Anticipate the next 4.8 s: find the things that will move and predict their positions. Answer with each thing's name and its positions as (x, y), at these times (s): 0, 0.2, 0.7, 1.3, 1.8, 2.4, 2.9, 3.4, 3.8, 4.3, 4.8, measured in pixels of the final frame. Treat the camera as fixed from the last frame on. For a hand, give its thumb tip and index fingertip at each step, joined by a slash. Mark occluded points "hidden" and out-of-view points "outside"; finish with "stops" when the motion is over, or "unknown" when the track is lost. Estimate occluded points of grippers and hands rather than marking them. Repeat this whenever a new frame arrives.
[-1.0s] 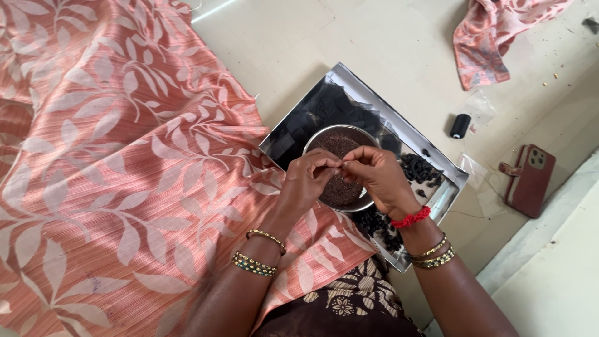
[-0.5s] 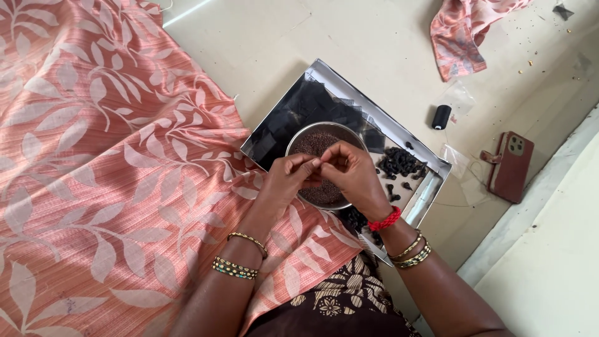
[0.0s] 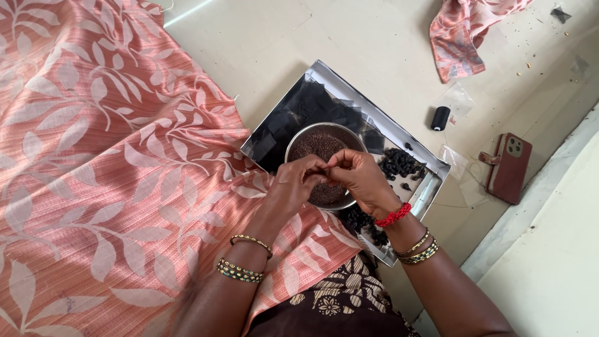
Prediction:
sheer black fabric square: hidden hidden hidden (286, 123) (305, 150) (302, 165) (302, 167) (306, 169) (305, 168) (310, 166) (311, 165)
left hand: (324, 175)/(327, 166) (327, 182)/(324, 166) (316, 185)/(315, 183) (308, 179)/(309, 179) (302, 153)/(298, 148) (294, 160)/(301, 158) (297, 163)/(304, 157) (303, 164)/(310, 158) stops
right hand: (328, 171)/(330, 167) (355, 166)/(356, 162) (328, 137)/(327, 136) (286, 119)/(286, 117) (314, 156)/(311, 154) (323, 189)/(314, 183) (334, 167)/(329, 163) (324, 163)/(312, 161) (318, 163)/(308, 158) (332, 158)/(327, 153) (321, 163)/(318, 159)

